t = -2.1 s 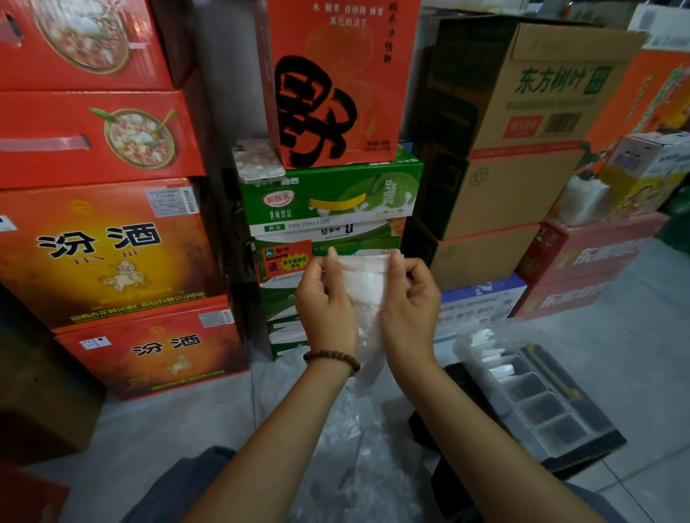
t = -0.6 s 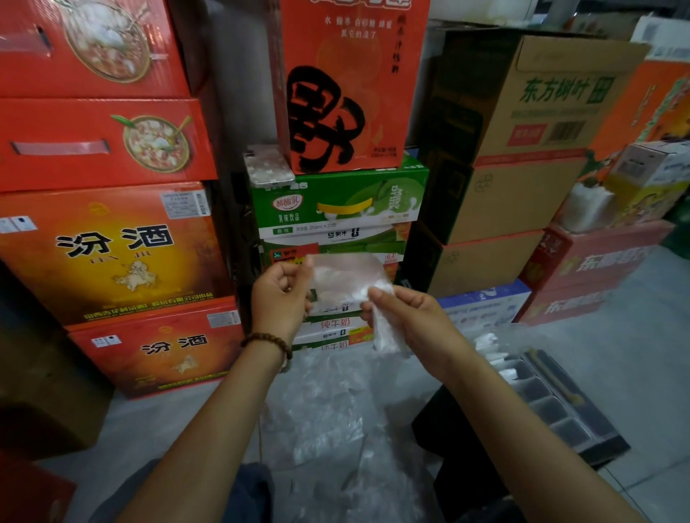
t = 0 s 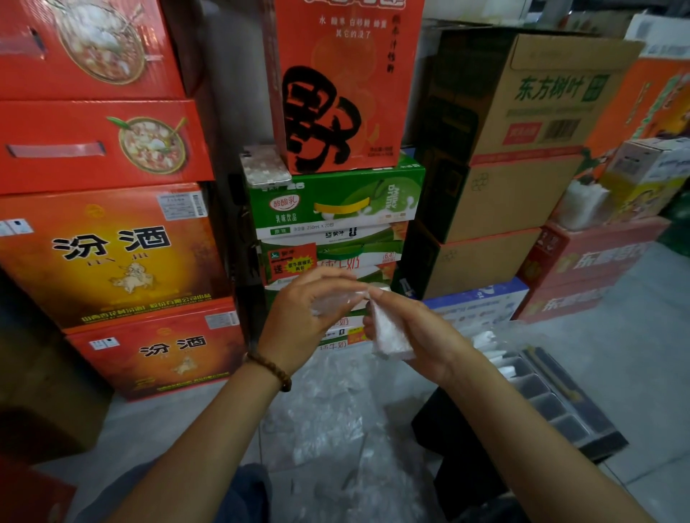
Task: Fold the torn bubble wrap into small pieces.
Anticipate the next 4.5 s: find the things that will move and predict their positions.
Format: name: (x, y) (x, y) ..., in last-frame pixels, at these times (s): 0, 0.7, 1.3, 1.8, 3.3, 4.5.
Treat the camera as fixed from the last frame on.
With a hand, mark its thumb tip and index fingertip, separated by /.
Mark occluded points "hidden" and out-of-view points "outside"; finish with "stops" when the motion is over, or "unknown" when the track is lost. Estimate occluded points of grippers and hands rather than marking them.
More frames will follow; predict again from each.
small translucent bubble wrap piece: (372, 315) (355, 310) (354, 315) (360, 299) (340, 288) (367, 276)
left hand: (362, 296)/(369, 282) (353, 279)/(356, 287) (375, 321)/(368, 296) (379, 317)/(373, 298) (351, 300)/(344, 274) (344, 280)/(349, 283)
right hand: (367, 291)/(352, 297) (367, 303)/(370, 288) (376, 289)/(367, 300) (385, 275)/(362, 280) (372, 284)/(340, 284) (383, 282)/(373, 275)

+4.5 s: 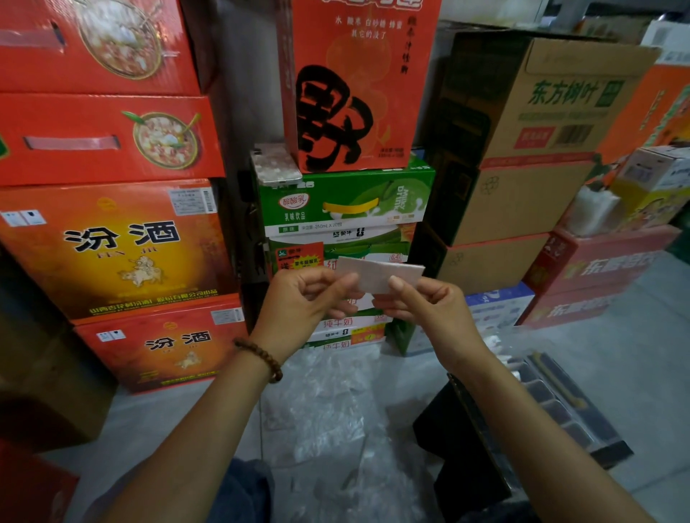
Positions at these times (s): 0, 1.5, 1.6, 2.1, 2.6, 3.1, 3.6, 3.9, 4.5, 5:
small translucent bubble wrap piece: (377, 276) (366, 278) (362, 277) (362, 277) (365, 287) (379, 290) (373, 291) (372, 291) (369, 316) (371, 286)
left hand: (355, 279)/(359, 283) (367, 266)/(364, 263) (363, 263)/(358, 265) (362, 262)/(356, 260) (381, 272)/(370, 270) (376, 267)/(363, 293) (348, 256)/(355, 279) (337, 261)/(350, 281) (378, 297)/(377, 297) (362, 277)/(356, 273)
right hand: (393, 283)/(383, 276) (378, 278)/(368, 288) (376, 277)/(371, 290) (383, 274)/(386, 251) (397, 265)/(390, 274) (389, 267)/(388, 279) (397, 265)/(387, 276) (407, 266)/(386, 275) (387, 276)/(382, 281) (382, 287)/(401, 264)

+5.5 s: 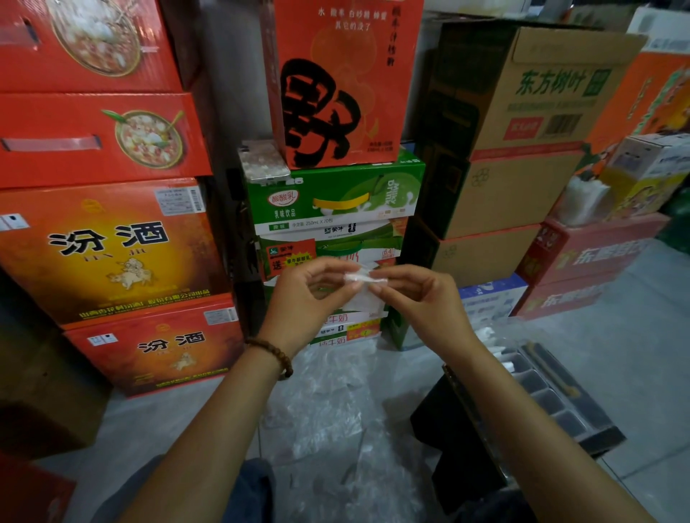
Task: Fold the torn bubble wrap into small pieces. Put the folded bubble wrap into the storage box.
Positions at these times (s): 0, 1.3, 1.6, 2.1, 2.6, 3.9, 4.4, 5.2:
small translucent bubble wrap piece: (364, 289) (436, 269) (486, 276) (515, 324) (528, 351) (510, 367) hidden hidden
left hand: (362, 284)/(361, 267) (422, 262)/(427, 266) (472, 269)/(481, 274) (503, 320)/(504, 318) (507, 364)/(501, 358) (504, 365)/(510, 362) (476, 348)/(475, 347) (318, 386)/(310, 371)
right hand: (373, 289)/(369, 274) (438, 267)/(424, 267) (496, 274)/(478, 278) (528, 327)/(521, 329) (548, 344)/(537, 346) (517, 368)/(511, 359) (508, 357)/(503, 353) (358, 377)/(367, 391)

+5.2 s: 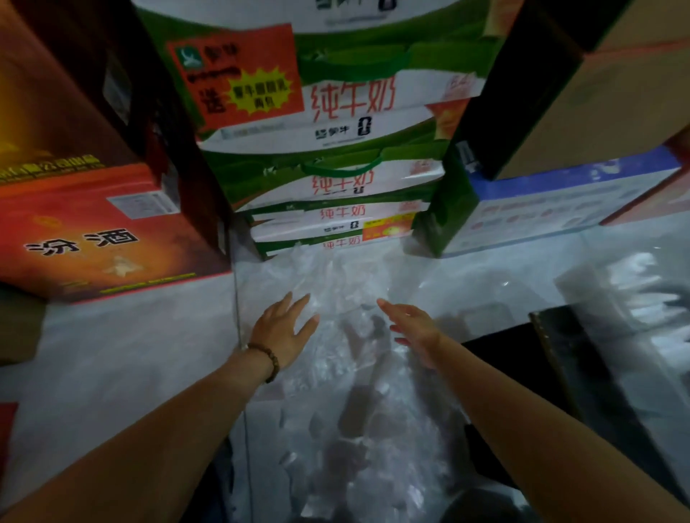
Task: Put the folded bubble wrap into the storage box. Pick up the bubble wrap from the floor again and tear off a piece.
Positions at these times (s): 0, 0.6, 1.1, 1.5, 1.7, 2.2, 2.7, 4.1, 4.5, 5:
clear crinkled bubble wrap sheet: (340, 318) (338, 300) (392, 282) hidden hidden hidden hidden hidden (377, 254) hidden
left hand: (315, 315)/(306, 290) (347, 297)/(323, 257) (403, 203)/(394, 191) (440, 176)/(442, 299) unknown
right hand: (377, 303)/(387, 317) (364, 264)/(362, 272) (499, 149)/(505, 148) unknown

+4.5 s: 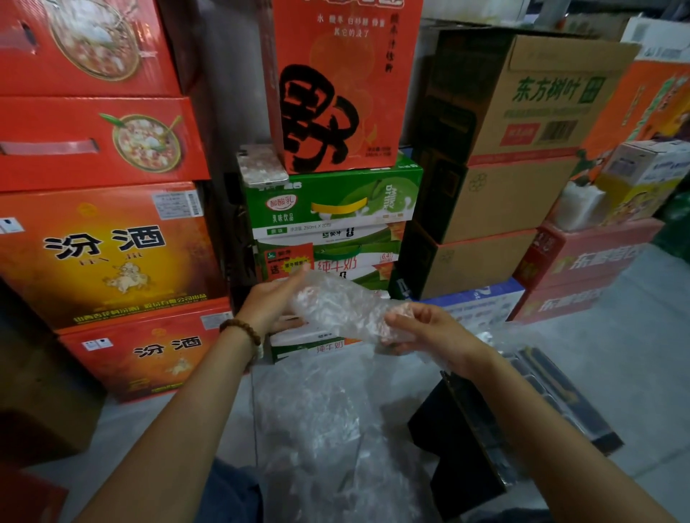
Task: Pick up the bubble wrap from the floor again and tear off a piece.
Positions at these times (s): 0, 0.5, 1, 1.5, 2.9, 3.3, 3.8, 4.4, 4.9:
clear crinkled bubble wrap sheet: (347, 310) (353, 298) (344, 306) (369, 375) (364, 324) (364, 313) (385, 326) (372, 326) (379, 326)
left hand: (309, 263)/(312, 280) (293, 259)/(301, 265) (276, 257)/(287, 255) (366, 314)/(382, 324) (318, 252)/(332, 263) (312, 249)/(322, 248) (375, 277)/(377, 264) (349, 267)/(362, 267) (368, 278)/(377, 278)
right hand: (384, 316)/(377, 318) (404, 305)/(399, 314) (413, 333)/(403, 338) (404, 301)/(399, 275) (418, 265)/(407, 290) (408, 270)/(386, 276) (399, 263)/(372, 261) (382, 269)/(388, 256) (394, 265)/(382, 276)

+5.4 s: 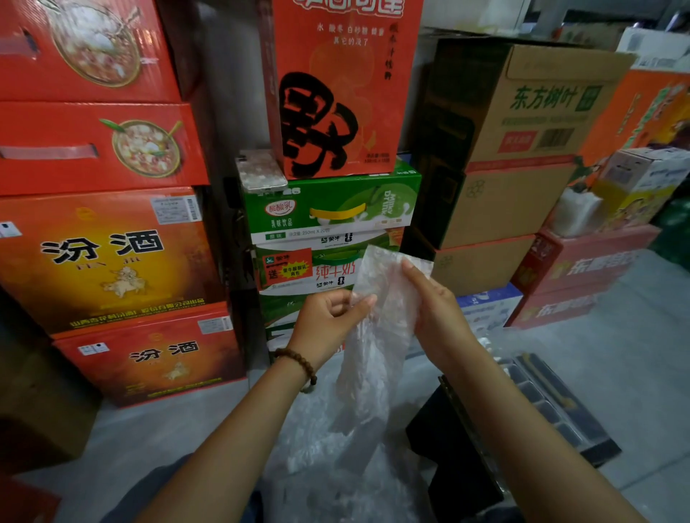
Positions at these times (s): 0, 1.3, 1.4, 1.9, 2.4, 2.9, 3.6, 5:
clear crinkled bubble wrap sheet: (379, 324) (391, 289) (389, 286) (394, 299) (383, 321) (382, 315) (368, 303) (369, 321)
left hand: (373, 297)/(372, 307) (336, 271)/(352, 278) (325, 270)/(341, 274) (360, 291)/(361, 287) (346, 296)/(350, 302) (339, 283)/(348, 293) (369, 312)/(365, 297) (341, 286)/(343, 283)
right hand: (400, 266)/(383, 270) (436, 251)/(412, 247) (436, 251)/(415, 247) (436, 258)/(410, 259) (429, 266)/(419, 285) (450, 253)/(452, 279) (396, 274)/(381, 281) (387, 289)/(387, 279)

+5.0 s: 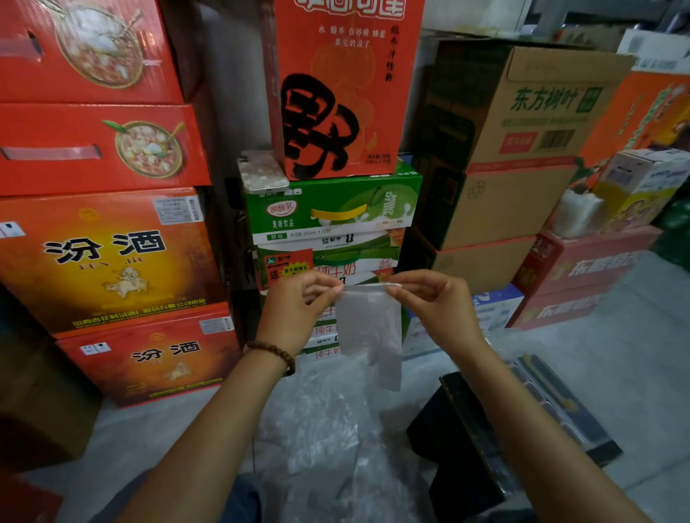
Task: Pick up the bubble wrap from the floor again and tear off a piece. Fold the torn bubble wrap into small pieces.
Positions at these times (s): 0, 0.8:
left hand: (342, 286)/(344, 284) (356, 293)/(358, 296)
right hand: (389, 289)/(388, 279) (398, 270)/(394, 281)

